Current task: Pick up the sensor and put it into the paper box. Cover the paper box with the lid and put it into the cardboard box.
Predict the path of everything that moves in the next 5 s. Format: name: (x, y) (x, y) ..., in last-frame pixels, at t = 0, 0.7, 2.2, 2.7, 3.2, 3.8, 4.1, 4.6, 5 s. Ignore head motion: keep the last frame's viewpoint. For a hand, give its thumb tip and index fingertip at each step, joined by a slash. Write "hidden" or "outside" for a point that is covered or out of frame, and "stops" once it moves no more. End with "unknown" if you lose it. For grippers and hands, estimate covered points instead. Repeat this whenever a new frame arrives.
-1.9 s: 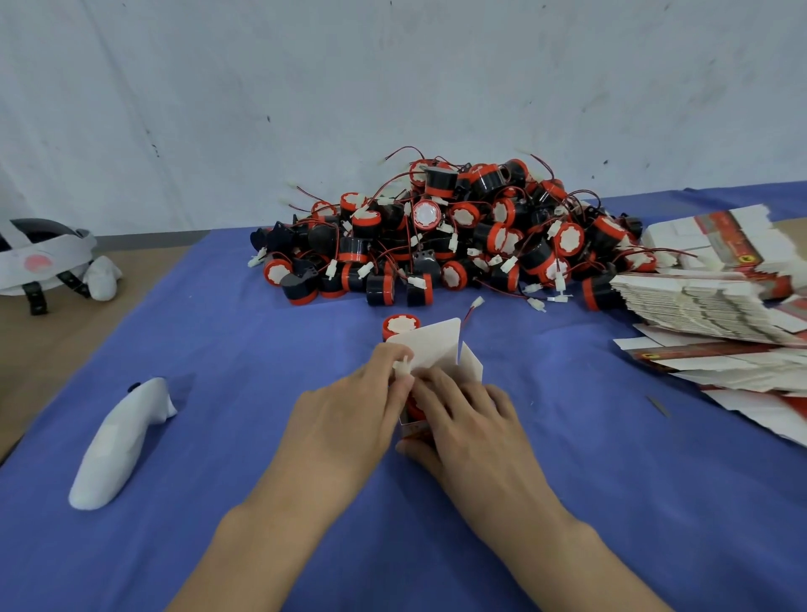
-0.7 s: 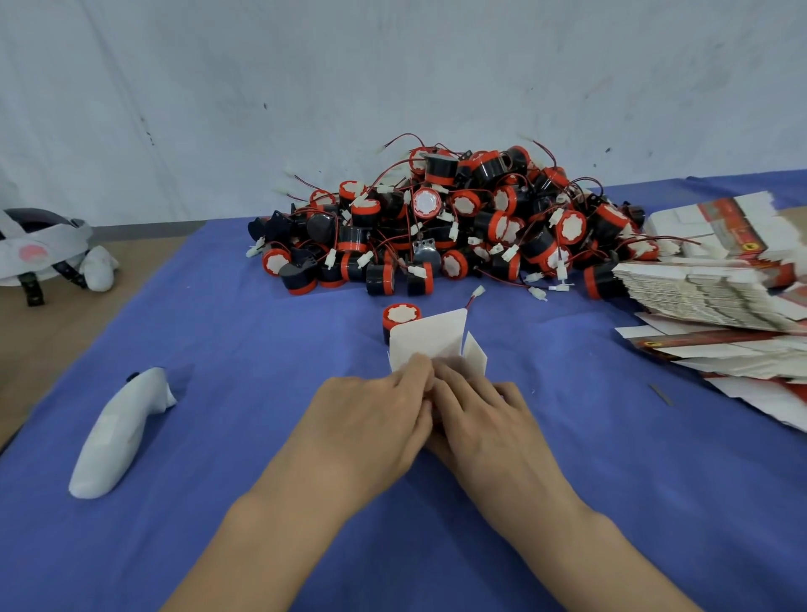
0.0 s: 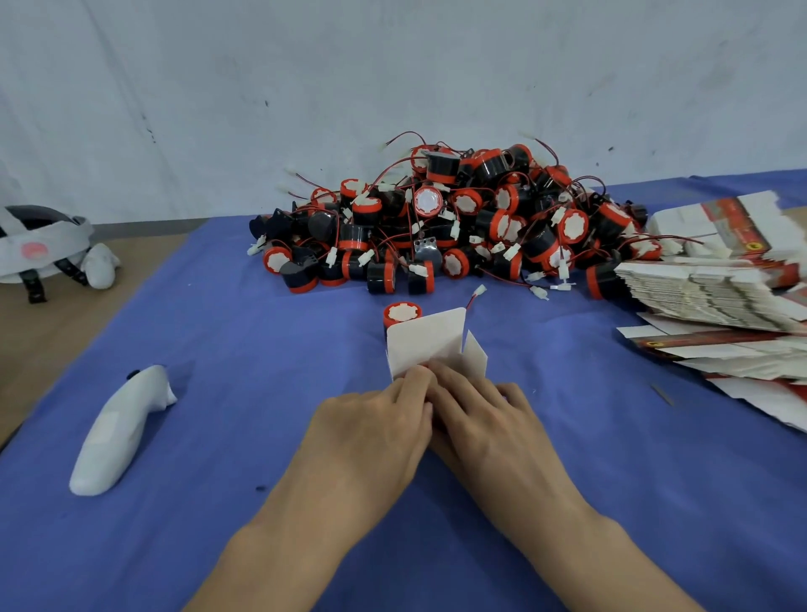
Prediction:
red paper box: (434, 356) (435, 388) (433, 392) (435, 400) (438, 399) (438, 399) (440, 398) (459, 378) (462, 390)
left hand: (418, 413)/(412, 406) (378, 402)/(401, 369) (405, 417)/(428, 378) (401, 415)/(415, 391) (400, 437)/(393, 435) (424, 414)/(418, 407) (438, 417)/(423, 405) (480, 394)/(477, 394) (462, 404)/(448, 407)
right hand: (428, 415)/(422, 383) (464, 372)/(467, 335) (447, 408)/(441, 388) (447, 417)/(464, 357) (458, 423)/(457, 395) (456, 426)/(459, 398) (449, 425)/(462, 406) (453, 439)/(462, 404) (448, 429)/(452, 385)

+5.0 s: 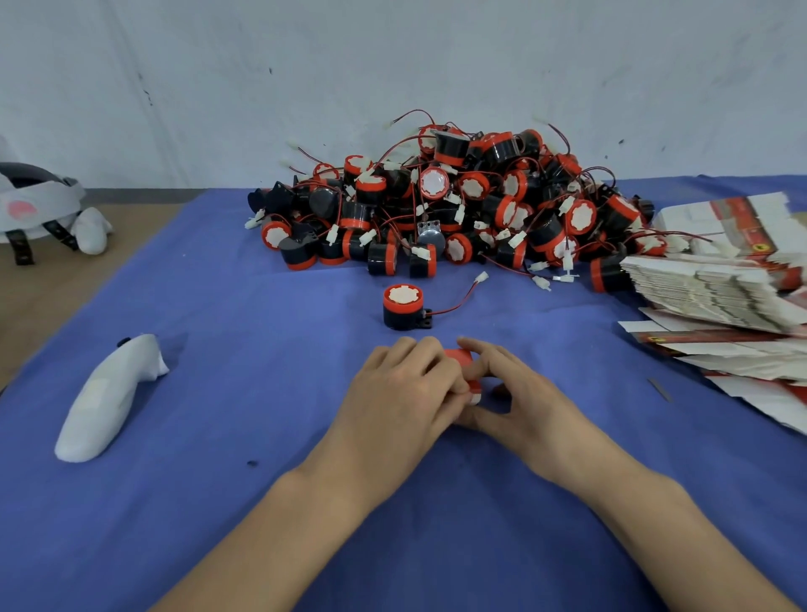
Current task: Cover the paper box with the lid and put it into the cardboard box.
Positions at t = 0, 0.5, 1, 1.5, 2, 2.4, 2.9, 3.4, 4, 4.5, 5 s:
red paper box: (463, 375) (433, 380) (433, 379) (434, 384) (437, 392) stops
left hand: (462, 388)/(447, 391) (402, 391)/(393, 391) (404, 398)/(390, 390) (433, 413)/(442, 364) (426, 381)/(445, 352) (425, 389)/(447, 362) (422, 394)/(445, 368) (419, 400)/(444, 378) (387, 401)/(389, 388) (385, 403)/(396, 397) (389, 407)/(393, 399)
right hand: (446, 413)/(453, 369) (457, 400)/(458, 369) (457, 401)/(462, 381) (449, 412)/(445, 367) (447, 419)/(445, 359) (461, 396)/(445, 354) (469, 397)/(442, 356) (472, 401)/(439, 366) (458, 422)/(436, 370) (452, 421)/(439, 376) (453, 420)/(437, 382)

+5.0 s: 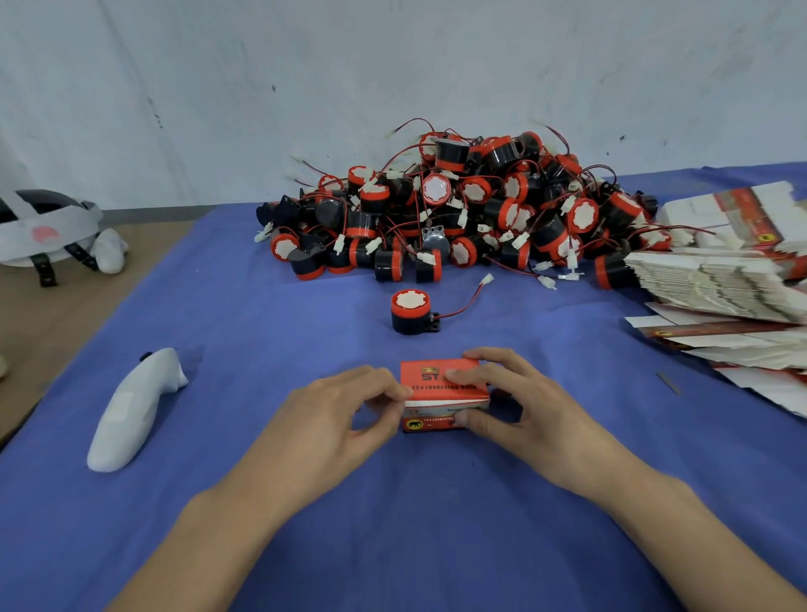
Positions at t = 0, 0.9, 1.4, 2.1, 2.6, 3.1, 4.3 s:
red paper box: (444, 394) (444, 394) (440, 394) (441, 391) (448, 390) (444, 393) (438, 358)
left hand: (400, 409)/(404, 401) (395, 415)/(403, 410) (408, 413)/(402, 419) (412, 416)/(438, 405) (432, 421)/(440, 409) (416, 417)/(423, 392) (433, 334)/(424, 313)
right hand: (463, 420)/(446, 383) (464, 422)/(442, 381) (460, 416)/(437, 392) (449, 414)/(466, 410) (459, 413)/(451, 372) (464, 412)/(469, 400) (453, 345)/(451, 323)

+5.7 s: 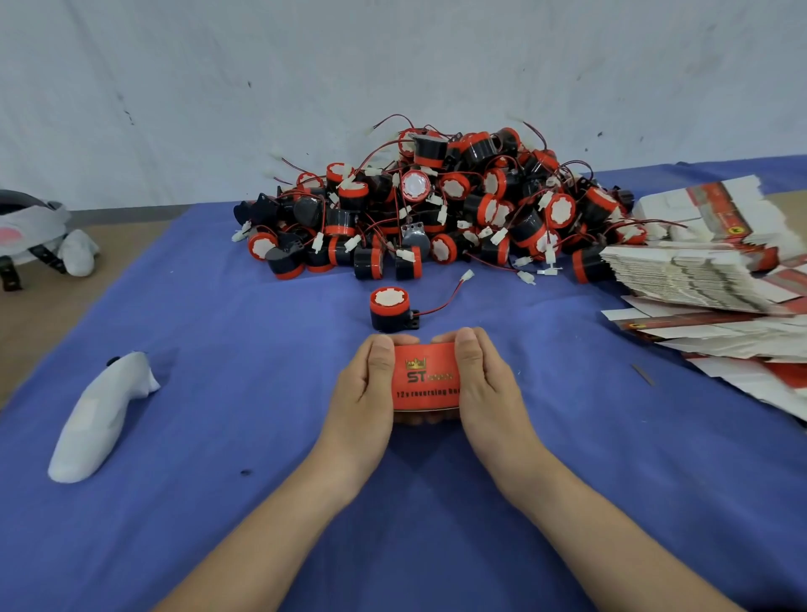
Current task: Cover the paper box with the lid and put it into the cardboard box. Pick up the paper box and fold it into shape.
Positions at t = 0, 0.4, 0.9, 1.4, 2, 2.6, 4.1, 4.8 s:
red paper box: (426, 377) (434, 366) (594, 390) hidden hidden hidden hidden hidden
left hand: (382, 335)/(418, 345) (421, 343)/(419, 335) (573, 394)/(608, 415) unknown
right hand: (465, 328)/(435, 353) (467, 332)/(453, 335) (548, 395)/(546, 386) unknown

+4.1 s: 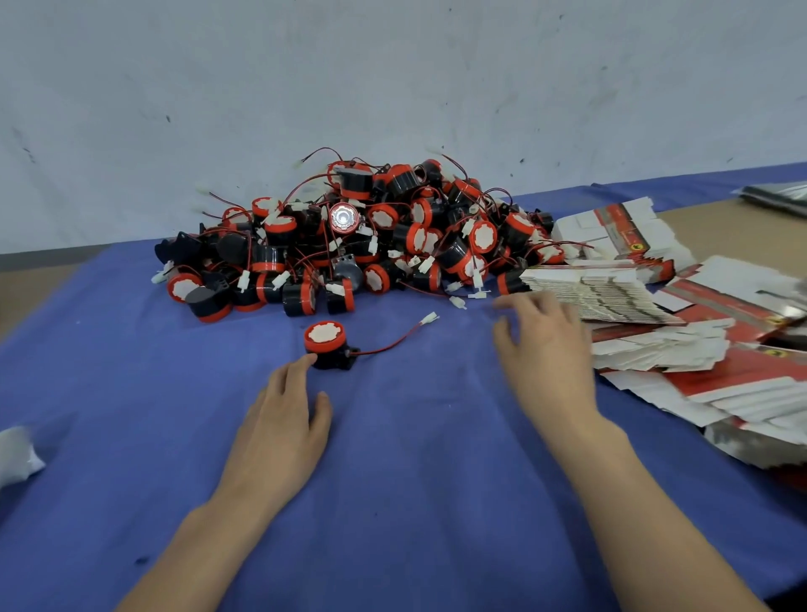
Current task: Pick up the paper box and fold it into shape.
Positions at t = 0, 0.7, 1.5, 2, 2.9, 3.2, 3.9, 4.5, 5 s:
red paper box with white flaps: hidden (561, 349) (562, 345) (553, 336) (376, 366) (361, 356) (349, 367) (305, 380) (321, 407)
left hand: (322, 389)/(310, 346) (322, 390)/(311, 349) (323, 390)/(312, 348) (322, 391)/(313, 349) (365, 387)/(373, 348) (299, 372)/(314, 360) (353, 407)/(316, 347) (351, 397)/(284, 325) (319, 374)/(305, 333)
right hand: (507, 320)/(502, 304) (559, 362)/(577, 335) (587, 366)/(564, 321) (543, 349)/(536, 317) (405, 351)/(379, 329) (389, 324)/(424, 272) (341, 363)/(439, 275) (353, 372)/(350, 310) (363, 362)/(339, 315)

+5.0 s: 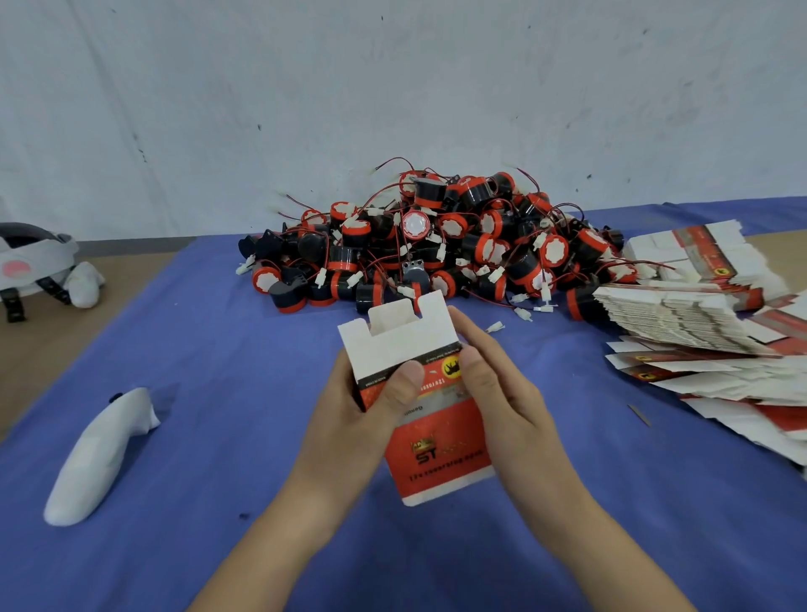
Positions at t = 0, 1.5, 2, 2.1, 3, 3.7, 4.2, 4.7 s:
red paper box with white flaps: (420, 397) (447, 399) (449, 405) (449, 408) (427, 426) (422, 428) (427, 427) hidden
left hand: (426, 366)/(405, 329) (462, 417)/(410, 330) (470, 432)/(411, 331) (475, 436)/(408, 330) (407, 418)/(416, 365) (404, 407)/(425, 361) (416, 410)/(417, 396) unknown
right hand: (464, 359)/(441, 314) (481, 358)/(447, 337) (485, 359)/(446, 357) (481, 364)/(445, 365) (414, 440)/(435, 362) (402, 458)/(415, 372) (419, 437)/(410, 395) unknown

